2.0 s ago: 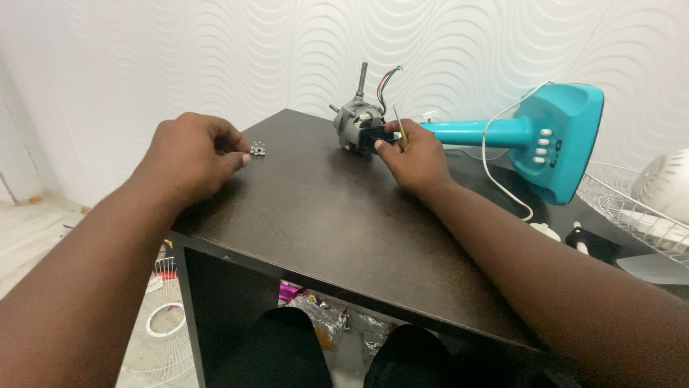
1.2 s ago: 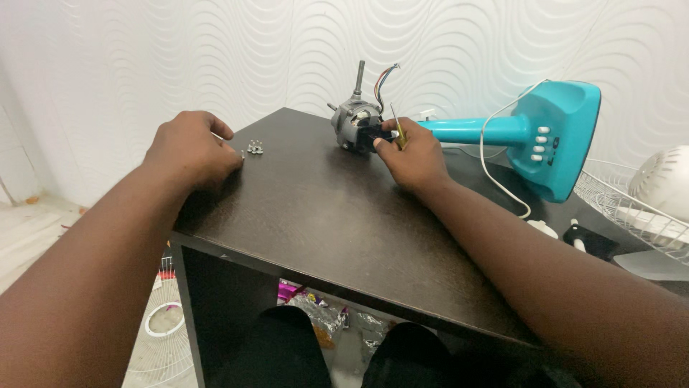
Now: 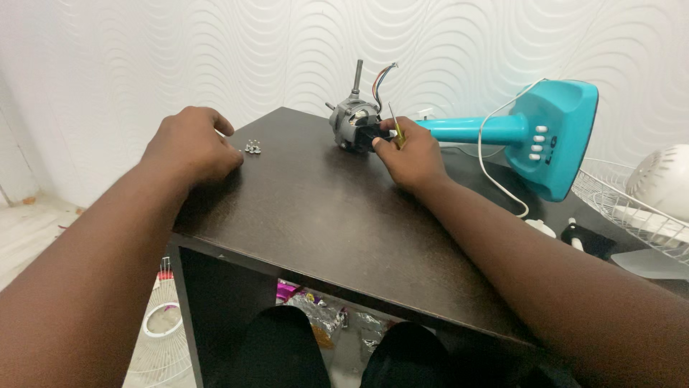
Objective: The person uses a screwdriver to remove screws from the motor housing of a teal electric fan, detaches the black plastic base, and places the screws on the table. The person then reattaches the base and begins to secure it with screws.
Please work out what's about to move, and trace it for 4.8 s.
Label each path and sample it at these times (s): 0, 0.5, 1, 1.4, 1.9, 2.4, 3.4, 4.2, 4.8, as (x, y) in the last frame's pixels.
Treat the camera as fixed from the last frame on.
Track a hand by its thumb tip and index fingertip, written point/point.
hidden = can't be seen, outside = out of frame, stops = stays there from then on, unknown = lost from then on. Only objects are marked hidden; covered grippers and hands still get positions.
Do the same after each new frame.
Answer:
yellow-handled screwdriver: (398, 131) (400, 131) (403, 131) (401, 119) (395, 135) (397, 139) (404, 142) (403, 135) (410, 139)
left hand: (235, 162)/(225, 139) (299, 134)/(290, 114) (366, 143)/(335, 103) (356, 135)/(334, 105) (356, 131)/(337, 104) (379, 146)/(334, 99) (367, 131)/(336, 97) stops
right hand: (376, 143)/(383, 130) (379, 143)/(385, 132) (384, 144)/(382, 129) (401, 124)/(396, 128) (391, 139)/(387, 143) (400, 138)/(393, 146) (408, 133)/(403, 136) (403, 138)/(409, 137) (417, 129)/(413, 136)

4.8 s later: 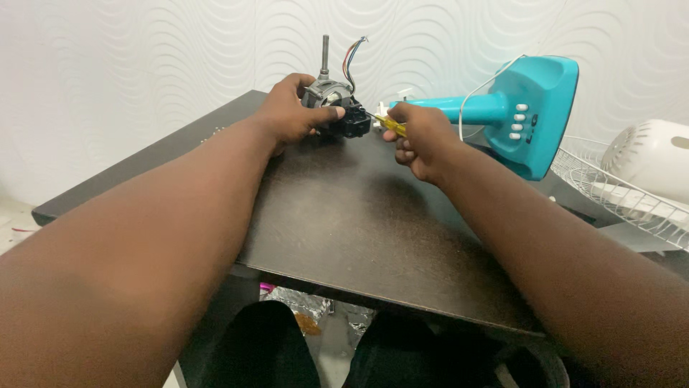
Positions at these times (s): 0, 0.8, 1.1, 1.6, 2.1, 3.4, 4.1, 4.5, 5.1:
grey metal fan motor with black plastic base: (331, 101) (329, 102) (332, 103) (330, 104) (330, 100) (332, 103) (345, 109) (345, 108) (331, 102)
yellow-handled screwdriver: (388, 123) (389, 123) (391, 125) (388, 120) (382, 117) (380, 122) (392, 109) (396, 110) (388, 129)
left hand: (340, 114)/(313, 83) (341, 116)/(319, 77) (344, 115)/(322, 77) (341, 116)/(319, 77) (340, 113)/(321, 74) (340, 114)/(321, 76) (352, 118)/(339, 80) (352, 118)/(339, 81) (337, 112)/(321, 77)
right hand: (394, 113)/(391, 119) (396, 116)/(387, 119) (396, 115)/(385, 126) (380, 128)/(384, 117) (381, 122)/(384, 114) (382, 125)/(384, 122) (381, 115)/(385, 125) (383, 117)/(386, 122) (387, 120)/(380, 123)

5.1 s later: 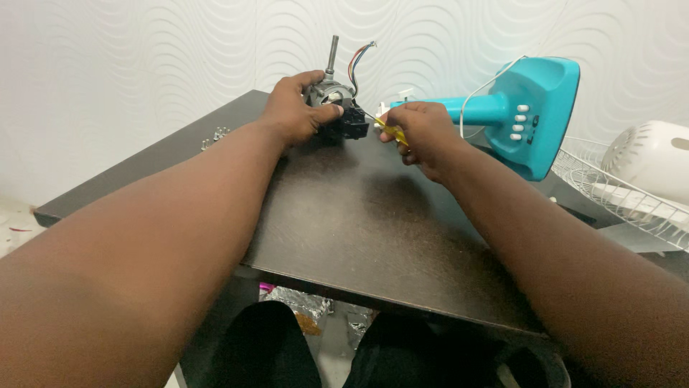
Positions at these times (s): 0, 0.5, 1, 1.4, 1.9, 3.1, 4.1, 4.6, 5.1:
grey metal fan motor with black plastic base: (332, 102) (330, 101) (329, 101) (330, 100) (331, 102) (350, 112) stops
yellow-handled screwdriver: (389, 129) (387, 127) (383, 123) (379, 123) (379, 124) (402, 132) (407, 128) stops
left hand: (338, 112)/(321, 77) (337, 112)/(320, 76) (337, 111)/(320, 76) (337, 110)/(321, 76) (338, 111)/(323, 78) (354, 123)/(347, 84) stops
right hand: (388, 120)/(380, 123) (392, 118)/(384, 125) (381, 131)/(381, 120) (378, 131)/(379, 116) (377, 129)/(380, 113) (383, 124)/(391, 126) (390, 118)/(390, 124) (384, 122)/(393, 123) (394, 110)/(388, 127)

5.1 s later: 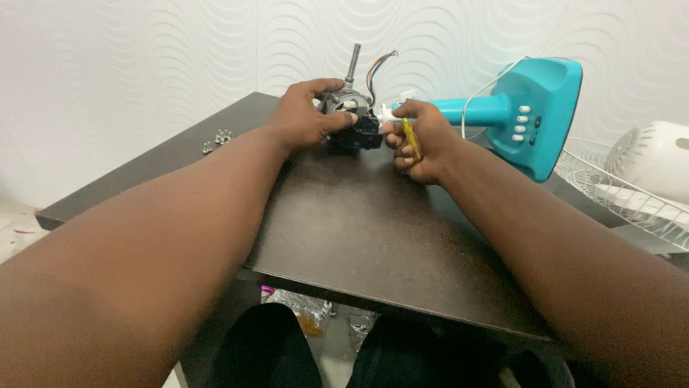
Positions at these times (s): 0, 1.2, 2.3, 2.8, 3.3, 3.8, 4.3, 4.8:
grey metal fan motor with black plastic base: (348, 111) (335, 104) (347, 110) (347, 110) (348, 111) stops
yellow-handled screwdriver: (409, 131) (395, 138) (396, 114) (401, 114) (399, 112) (400, 112) (411, 128) (405, 113)
left hand: (352, 120)/(343, 85) (341, 113)/(324, 81) (350, 121)/(342, 85) (351, 120)/(343, 85) (352, 121)/(343, 83) (353, 122)/(344, 86) stops
right hand: (395, 112)/(389, 128) (386, 130)/(387, 132) (383, 123)/(387, 129) (379, 122)/(389, 123) (380, 123)/(387, 127) (381, 125)/(388, 127) (390, 118)/(392, 126) (383, 124)/(392, 126)

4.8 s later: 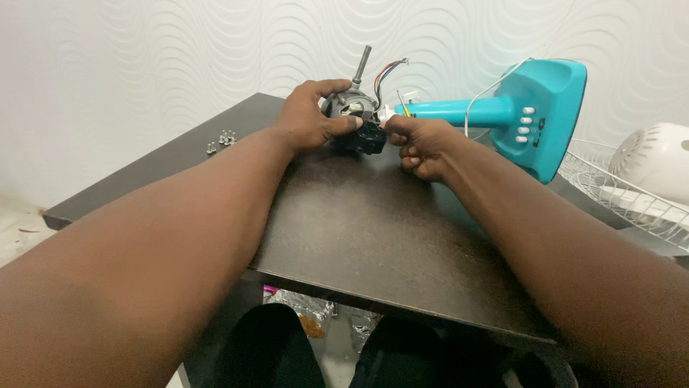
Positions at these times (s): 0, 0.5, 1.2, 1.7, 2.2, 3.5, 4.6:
grey metal fan motor with black plastic base: (353, 113) (353, 112) (354, 112) (349, 110) (351, 110) (333, 101) (333, 102)
yellow-handled screwdriver: (407, 113) (406, 112) (408, 112) (406, 113) (404, 114) (382, 130) (377, 128)
left hand: (358, 124)/(348, 87) (359, 123)/(348, 85) (358, 124)/(350, 84) (367, 119)/(344, 85) (369, 157)/(337, 80) (355, 137)/(313, 72) (357, 139)/(315, 74)

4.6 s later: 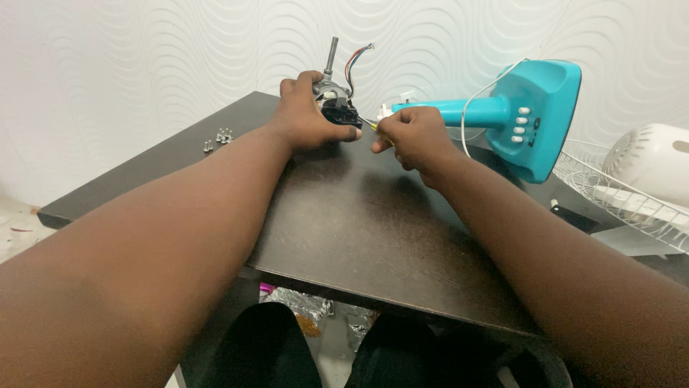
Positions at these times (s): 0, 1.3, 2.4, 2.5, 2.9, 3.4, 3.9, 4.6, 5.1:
grey metal fan motor with black plastic base: (332, 101) (352, 110) stops
yellow-handled screwdriver: (376, 127) (392, 113) (392, 115) (393, 114) (401, 131) (406, 131) (397, 111) stops
left hand: (355, 138)/(313, 73) (367, 156)/(344, 80) (369, 160)/(342, 81) stops
right hand: (382, 128)/(381, 133) (380, 124)/(388, 128) (377, 127)/(384, 130) (381, 125)/(385, 130) (381, 125)/(393, 127) (383, 123)/(394, 127) (384, 125)/(389, 129) (385, 124)/(389, 131) (385, 119)/(394, 128)

